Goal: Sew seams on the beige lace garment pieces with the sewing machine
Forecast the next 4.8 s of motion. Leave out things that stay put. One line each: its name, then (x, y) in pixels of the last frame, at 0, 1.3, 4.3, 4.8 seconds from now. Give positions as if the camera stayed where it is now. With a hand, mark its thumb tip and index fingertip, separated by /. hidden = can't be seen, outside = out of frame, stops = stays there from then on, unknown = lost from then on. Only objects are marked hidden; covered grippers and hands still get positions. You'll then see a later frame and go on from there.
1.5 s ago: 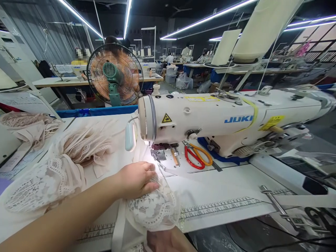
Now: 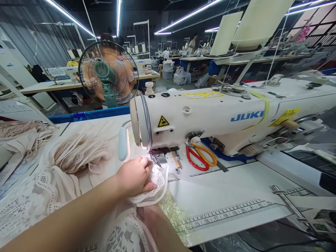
left hand: (155, 188)/(150, 164) (151, 189)/(157, 185) unknown
right hand: (143, 206)/(124, 203) (168, 190)/(159, 187) unknown

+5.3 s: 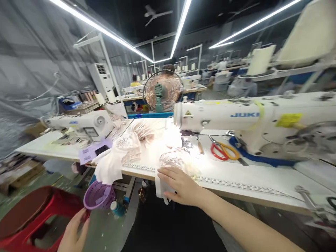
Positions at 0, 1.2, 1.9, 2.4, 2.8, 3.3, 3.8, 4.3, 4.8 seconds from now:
beige lace bra piece: (171, 167) (169, 156) (170, 160) (169, 158) (169, 154) (169, 153) (172, 154) (175, 156) (173, 153)
right hand: (165, 191)/(158, 175) (182, 173)/(178, 168) (188, 159)/(187, 153) (190, 160)/(188, 154) (188, 157)/(192, 153) (188, 155)/(185, 148) (182, 156)/(181, 161) (186, 159)/(182, 156) (186, 159)/(182, 153)

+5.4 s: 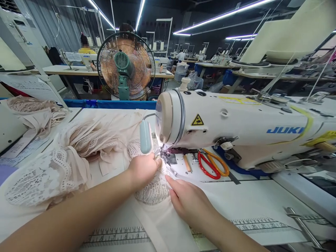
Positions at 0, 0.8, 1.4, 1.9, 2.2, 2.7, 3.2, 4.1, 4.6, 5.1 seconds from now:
beige lace bra piece: (153, 189) (155, 188) (156, 186) (153, 182) (153, 179) (149, 170) (152, 168) (154, 168) stops
left hand: (150, 169)/(156, 163) (154, 166)/(155, 165) (156, 163)/(156, 166) (150, 166)/(153, 164) (146, 193)/(148, 162) (140, 170)/(143, 149) (144, 162)/(144, 143) (153, 189)/(154, 176) (162, 192)/(156, 168) (162, 188)/(155, 164)
right hand: (173, 189)/(164, 176) (176, 185)/(166, 173) (177, 184)/(167, 170) (178, 188)/(170, 182) (180, 198)/(170, 187) (170, 190)/(166, 177) (174, 182)/(165, 168) (185, 196)/(165, 163) (183, 189)/(168, 169) (195, 196)/(179, 189)

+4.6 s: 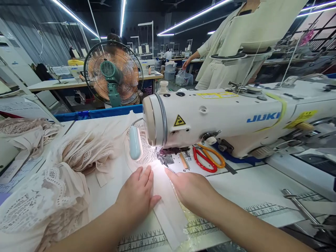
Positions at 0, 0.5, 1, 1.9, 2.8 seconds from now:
beige lace bra piece: (152, 172) (153, 171) (156, 171) (149, 160) (143, 144)
left hand: (161, 195)/(153, 172) (161, 191)/(152, 167) (157, 183)/(157, 167) (160, 189)/(165, 183) (151, 168)/(157, 163)
right hand: (182, 188)/(166, 171) (194, 194)/(178, 189) (195, 198)/(178, 194) (184, 193)/(167, 183) (182, 194)/(162, 168)

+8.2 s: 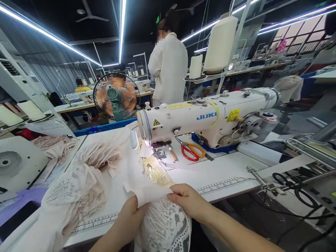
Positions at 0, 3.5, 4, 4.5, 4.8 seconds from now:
beige lace bra piece: (160, 217) (175, 218) (172, 211) (161, 200) (155, 191)
left hand: (151, 199)/(152, 197) (158, 172)/(154, 159) (157, 172)/(155, 166) (160, 177)/(155, 178) (161, 172)/(158, 175)

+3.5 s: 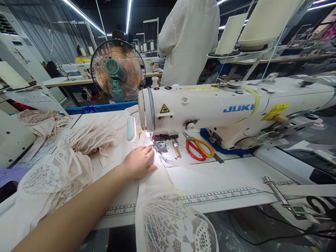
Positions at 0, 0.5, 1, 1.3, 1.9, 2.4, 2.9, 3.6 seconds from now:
beige lace bra piece: (168, 220) (166, 213) (155, 203) (149, 194) (142, 187) (140, 184) (140, 181) (137, 185)
left hand: (155, 167)/(153, 152) (154, 168)/(153, 159) (158, 175)/(151, 174) (159, 170)/(155, 170) (157, 163)/(155, 158) (156, 163)/(153, 153) (152, 168)/(151, 150) (148, 184)/(147, 184)

